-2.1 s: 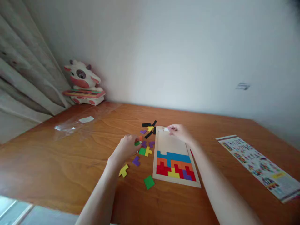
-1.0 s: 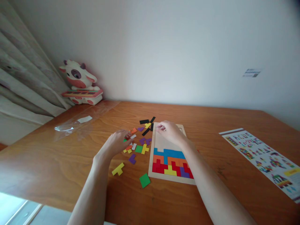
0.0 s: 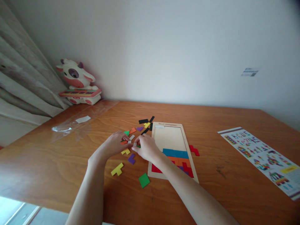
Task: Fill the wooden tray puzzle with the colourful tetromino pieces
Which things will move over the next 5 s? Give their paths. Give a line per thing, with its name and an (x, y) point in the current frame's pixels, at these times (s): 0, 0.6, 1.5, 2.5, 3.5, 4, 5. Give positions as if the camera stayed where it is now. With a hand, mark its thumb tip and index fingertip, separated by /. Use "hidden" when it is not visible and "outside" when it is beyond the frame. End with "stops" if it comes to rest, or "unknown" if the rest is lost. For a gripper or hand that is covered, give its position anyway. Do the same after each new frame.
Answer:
white wooden bar piece: (132, 137) (132, 137) (141, 131) (169, 125) (169, 127) (171, 126) (168, 127)
short white wooden piece: (129, 142) (129, 145) (135, 148) (134, 145) (134, 145) (134, 145) hidden
left hand: (131, 143)/(129, 142) (130, 147)/(127, 146) (134, 149)/(130, 153) (135, 146)/(132, 145) stops
right hand: (133, 148)/(136, 143) (136, 144)/(133, 137) (142, 133)/(142, 132) (174, 125)/(171, 126) (174, 128)/(174, 129) (179, 130)/(175, 129) (167, 127)/(165, 127)

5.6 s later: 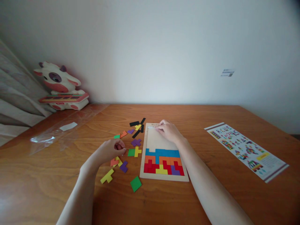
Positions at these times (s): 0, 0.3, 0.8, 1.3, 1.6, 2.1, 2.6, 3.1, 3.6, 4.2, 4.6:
left hand: (125, 150)/(123, 149) (125, 150)/(123, 150) (124, 150)/(123, 149) (124, 150)/(123, 149) (124, 149)/(123, 149) (125, 150)/(123, 149) (124, 150)/(123, 149) (124, 149)/(123, 149) (124, 149)/(123, 150) (162, 140)/(160, 129) (161, 141)/(157, 129)
right hand: (157, 129)/(154, 129) (157, 128)/(153, 127) (164, 128)/(163, 129) (161, 128)/(158, 126) (155, 130)/(152, 128) (158, 129)/(154, 127) (163, 128)/(162, 128) (158, 129)/(154, 125) (156, 128)/(155, 127) (168, 128)/(165, 128) (167, 128)/(164, 127)

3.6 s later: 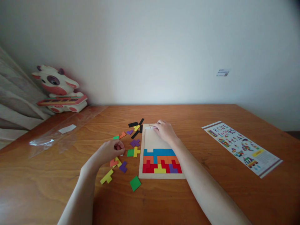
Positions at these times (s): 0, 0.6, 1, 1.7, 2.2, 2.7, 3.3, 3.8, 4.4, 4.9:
white wooden bar piece: (154, 128) (160, 126) stops
red Z-shaped piece: (181, 147) (181, 147) (181, 147) (182, 146) (182, 141) (170, 130) (165, 131) stops
left hand: (123, 150)/(122, 151) (160, 140)/(158, 129) (160, 140)/(155, 129) (161, 140)/(159, 130) (154, 148)/(156, 141) (153, 148)/(155, 144) (156, 149)/(156, 147) (156, 149)/(157, 147) (147, 144)/(150, 141) (123, 152)/(121, 148)
right hand: (154, 128)/(153, 128) (167, 128)/(163, 128) (166, 128)/(162, 127) (185, 149)/(184, 145) (183, 144)/(184, 143) (171, 131)/(169, 129) (166, 133)/(162, 130) (169, 132)/(164, 129) (174, 129)/(173, 124) (176, 127)/(176, 124)

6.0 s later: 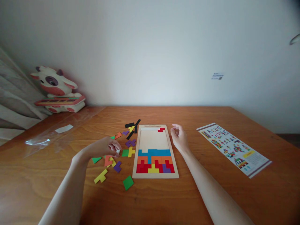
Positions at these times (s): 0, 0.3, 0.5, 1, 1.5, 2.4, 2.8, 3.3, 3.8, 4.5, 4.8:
short white wooden piece: (118, 152) (131, 145) (143, 147) (155, 138) (164, 131) stops
left hand: (118, 156)/(120, 154) (132, 145)/(130, 146) (146, 143)/(144, 142) (150, 142)/(149, 143) (152, 144)/(152, 148) (155, 149)/(155, 152) (155, 149)/(155, 153) (154, 150)/(155, 153) (140, 136)/(141, 138) (131, 139)/(131, 136) (132, 140)/(132, 139)
right hand: (171, 128)/(172, 125) (161, 138)/(159, 133) (146, 153)/(142, 149) (149, 151)/(146, 150) (166, 133)/(163, 133) (165, 133)/(164, 129) (165, 133)/(164, 132) (165, 133)/(164, 130) (166, 132)/(166, 130) (170, 130)/(170, 129) (172, 129)/(173, 129)

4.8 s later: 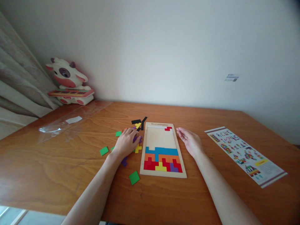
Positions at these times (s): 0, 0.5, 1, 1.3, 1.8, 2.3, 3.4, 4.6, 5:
left hand: (140, 136)/(139, 135) (140, 136)/(138, 133) (123, 131)/(119, 130) (130, 137)/(127, 135) (133, 140)/(140, 137) (136, 142)/(137, 138) (131, 139)/(130, 140) (115, 152)/(113, 145) (114, 149)/(113, 144)

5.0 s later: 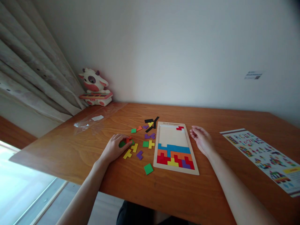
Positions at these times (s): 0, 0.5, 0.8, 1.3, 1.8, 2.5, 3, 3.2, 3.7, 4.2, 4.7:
yellow wooden puzzle piece: (135, 148) (135, 148) (135, 148) (135, 148) (137, 148) (144, 139) (150, 128) (146, 131) (140, 142) hidden hidden
left hand: (131, 143)/(130, 139) (137, 143)/(137, 138) (148, 133)/(145, 135) (145, 132)/(142, 134) (135, 152)/(135, 143) (147, 143)/(145, 141) (152, 133)/(150, 132) (147, 131)/(143, 138) (146, 134)/(145, 132) (152, 137)/(155, 135) (153, 134)/(154, 135)
right hand: (192, 129)/(193, 127) (192, 129)/(193, 127) (192, 129)/(193, 127) (192, 128)/(192, 128) (191, 128)/(191, 127) (191, 128)/(191, 127) (188, 129)/(188, 129) stops

